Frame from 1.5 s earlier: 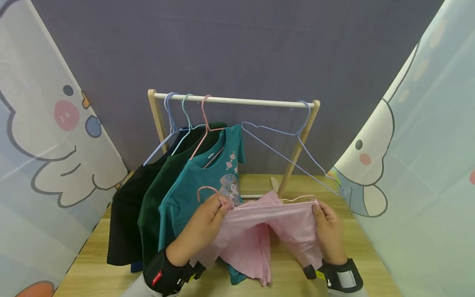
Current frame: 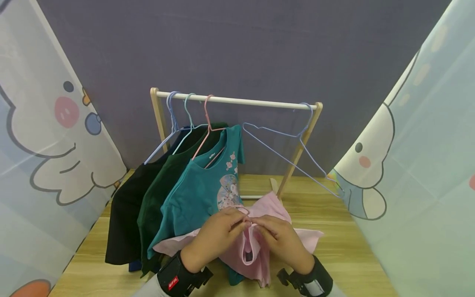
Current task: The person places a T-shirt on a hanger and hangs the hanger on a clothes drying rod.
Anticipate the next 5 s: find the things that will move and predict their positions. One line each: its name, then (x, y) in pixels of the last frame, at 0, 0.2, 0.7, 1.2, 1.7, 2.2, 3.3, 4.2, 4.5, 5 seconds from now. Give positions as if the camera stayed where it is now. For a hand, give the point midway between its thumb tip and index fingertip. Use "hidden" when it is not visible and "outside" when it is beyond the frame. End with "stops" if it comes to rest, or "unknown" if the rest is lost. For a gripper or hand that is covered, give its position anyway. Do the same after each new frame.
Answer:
pink T-shirt: (256, 241) (256, 240) (254, 240) (254, 240) (255, 239) (255, 233) (254, 238) (258, 229) (257, 232) (255, 238)
pink wire hanger: (249, 218) (248, 217) (247, 217) (254, 216) (266, 206) (258, 201) (258, 210) (241, 198) (246, 202) (256, 215)
left hand: (250, 229) (250, 229) (248, 233) (237, 227) (224, 228) (215, 221) (219, 227) (203, 215) (206, 219) (214, 229)
right hand: (254, 228) (253, 228) (255, 233) (268, 226) (283, 217) (298, 213) (297, 222) (333, 214) (330, 221) (303, 236)

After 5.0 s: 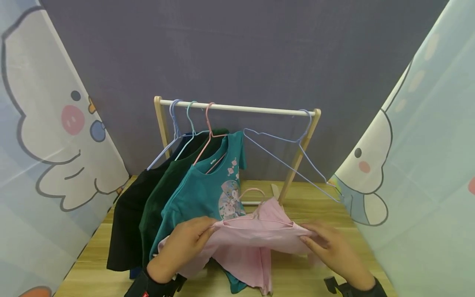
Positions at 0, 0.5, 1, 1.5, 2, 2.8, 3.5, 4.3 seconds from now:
pink T-shirt: (256, 242) (260, 238) (267, 220) (278, 217) (262, 226) (258, 189) (255, 197) hidden
pink wire hanger: (257, 219) (279, 215) (321, 187) (305, 185) (270, 186) (267, 145) (258, 140) hidden
left hand: (216, 233) (215, 229) (192, 207) (175, 192) (185, 198) stops
right hand: (304, 240) (322, 238) (364, 226) (338, 237) (285, 235) (277, 194) (267, 178) unknown

